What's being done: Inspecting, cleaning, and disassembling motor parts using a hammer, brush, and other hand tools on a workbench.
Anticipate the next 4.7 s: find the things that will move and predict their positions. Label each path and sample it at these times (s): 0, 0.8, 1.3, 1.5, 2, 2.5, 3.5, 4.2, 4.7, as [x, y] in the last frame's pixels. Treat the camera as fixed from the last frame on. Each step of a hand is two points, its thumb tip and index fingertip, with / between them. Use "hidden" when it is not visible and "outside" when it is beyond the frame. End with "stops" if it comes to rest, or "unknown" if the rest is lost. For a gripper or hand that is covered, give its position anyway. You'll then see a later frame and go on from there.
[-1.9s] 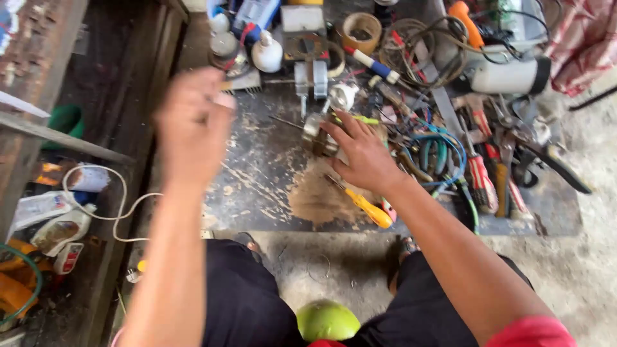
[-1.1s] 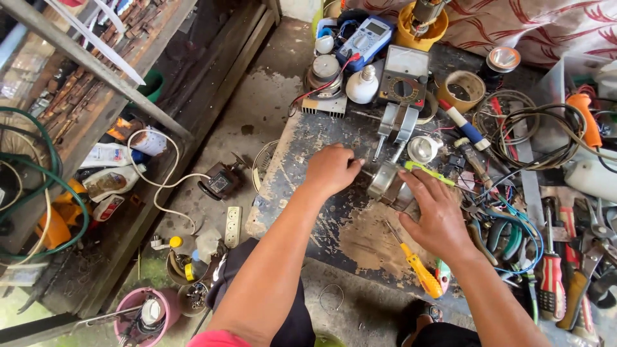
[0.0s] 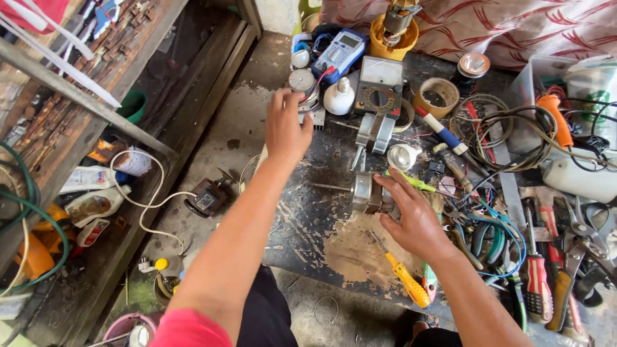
metal fan motor with brown core and long shaft: [372, 193] [366, 193] [375, 192] [374, 192] [372, 201] [370, 205] [366, 207] [302, 162] [301, 160]
small white LED bulb without dome: [402, 157] [402, 157] [403, 157] [401, 155] [394, 158] [408, 164] [408, 164] [408, 164] [418, 167]
left hand: [309, 114]/[302, 99] [347, 192]/[348, 172] [350, 188]/[348, 186] [352, 181]/[347, 187] [362, 202]/[352, 190] [358, 182]/[338, 188] [359, 232]/[372, 188] [304, 187]/[306, 142] [301, 182]/[304, 136]
right hand: [383, 216]/[375, 176] [383, 216]/[375, 177] [408, 161]/[409, 142] [397, 151]/[404, 136] [389, 155]/[390, 150] [463, 173]/[468, 159] [436, 221]/[436, 211] [417, 194]/[415, 172] [430, 184]/[423, 172]

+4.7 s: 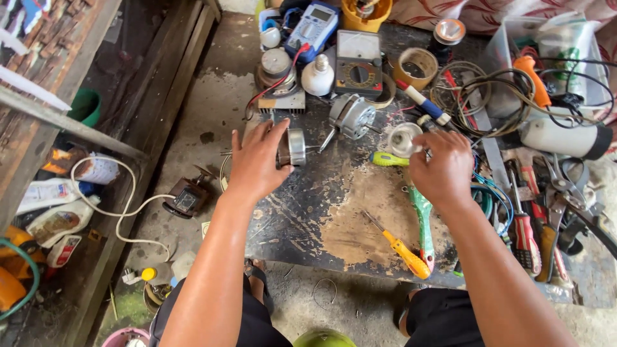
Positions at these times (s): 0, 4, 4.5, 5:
small white LED bulb without dome: [406, 141] [347, 161] [346, 160] [358, 158]
left hand: [289, 170]/[286, 121] [348, 171]/[350, 139] [347, 175]/[348, 141] [358, 178]/[354, 136]

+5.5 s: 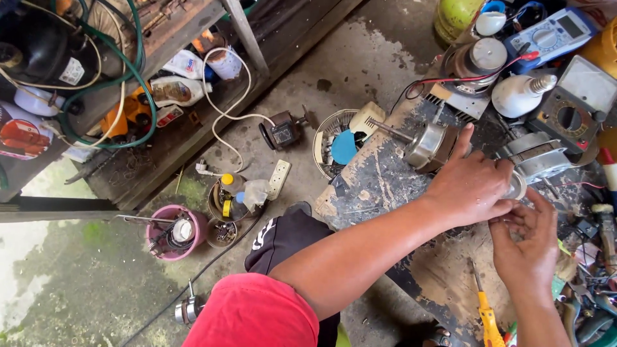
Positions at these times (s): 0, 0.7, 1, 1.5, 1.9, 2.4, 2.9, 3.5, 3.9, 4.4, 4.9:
metal fan motor with brown core and long shaft: [435, 148] [435, 148] [435, 148] [416, 151] hidden hidden hidden [434, 148] [433, 145] [488, 153] [542, 163]
small white LED bulb without dome: [516, 186] [517, 209] [501, 191] [487, 199] [498, 196] [479, 191] [470, 188] [485, 204] stops
left hand: [512, 205]/[500, 174] [509, 190]/[517, 160] [486, 190]/[493, 165] [474, 180]/[479, 153] [471, 173]/[474, 146] [472, 168]/[468, 143] [477, 159]/[468, 135] [415, 85]/[405, 77] [397, 57]/[390, 48] [413, 68]/[401, 55] [410, 76]/[398, 57]
right hand: [495, 220]/[526, 192] [510, 210]/[519, 203] [495, 209]/[515, 193] [495, 198]/[513, 200] [502, 198]/[519, 196] [488, 197]/[504, 181] [455, 198]/[470, 176] [445, 185]/[478, 155] [412, 169]/[450, 121] [468, 176]/[513, 132] [514, 188]/[568, 149]

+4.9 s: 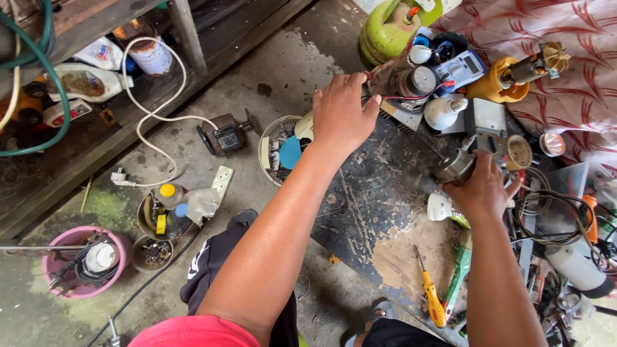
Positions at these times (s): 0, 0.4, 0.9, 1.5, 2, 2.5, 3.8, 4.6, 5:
small white LED bulb without dome: [441, 207] [441, 207] [441, 207] [441, 207] [441, 207] [441, 207] [439, 214] [448, 227] [461, 230]
rusty grinder motor with disc and white cord: [225, 135] [225, 135] [224, 131] [224, 129] [219, 115] [289, 95] [407, 191] [400, 191] [399, 192]
left hand: [377, 94]/[363, 76] [324, 83]/[312, 63] [231, 140]/[217, 123] [229, 148]/[224, 125] [228, 119]/[211, 103] [302, 104]/[289, 64] [414, 226]/[444, 188] [405, 226]/[433, 196] [403, 225]/[431, 195]
right hand: [442, 187]/[475, 156] [443, 181]/[477, 149] [443, 184]/[477, 146] [442, 181]/[472, 144] [443, 184]/[474, 145] [444, 181]/[478, 147] [442, 214]/[451, 198] [454, 242]/[467, 230] [453, 236]/[466, 218]

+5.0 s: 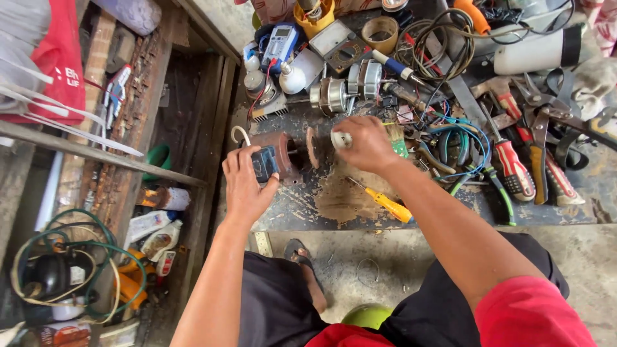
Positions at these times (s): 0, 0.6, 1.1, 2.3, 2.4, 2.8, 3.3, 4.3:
small white LED bulb without dome: [341, 140] hidden hidden [359, 138] stops
yellow-handled screwdriver: [388, 203] [388, 203] [388, 203] [388, 203] [388, 203] [386, 207] [332, 185] [325, 187]
right hand: [341, 150]/[333, 130] [329, 158]/[313, 131] [337, 153]/[306, 135] [337, 173]/[319, 167] [345, 178]/[337, 171] [369, 207]/[375, 195] [326, 176]/[325, 162] [322, 177]/[322, 163]

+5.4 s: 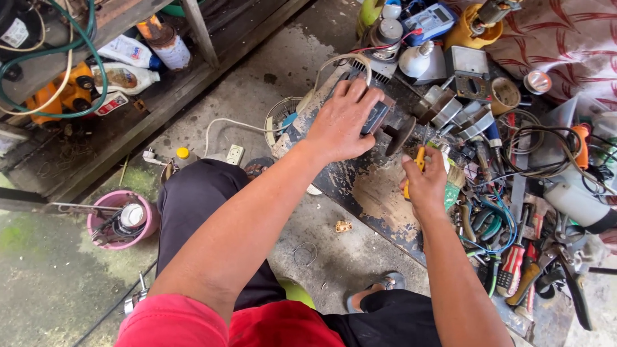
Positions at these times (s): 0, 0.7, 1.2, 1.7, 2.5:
rusty grinder motor with disc and white cord: [375, 114] [368, 116] [368, 116] [362, 112] [362, 112]
yellow-handled screwdriver: [415, 168] [418, 157] [427, 157] [419, 170] [402, 169]
left hand: [366, 136]/[378, 99] [364, 136]/[378, 102] [366, 136]/[380, 102] [348, 101]/[348, 61] [320, 94]/[325, 73]
right hand: [406, 159]/[421, 148] [394, 160]/[423, 138] [403, 169]/[431, 140] [409, 196]/[412, 178] [355, 260]/[356, 245]

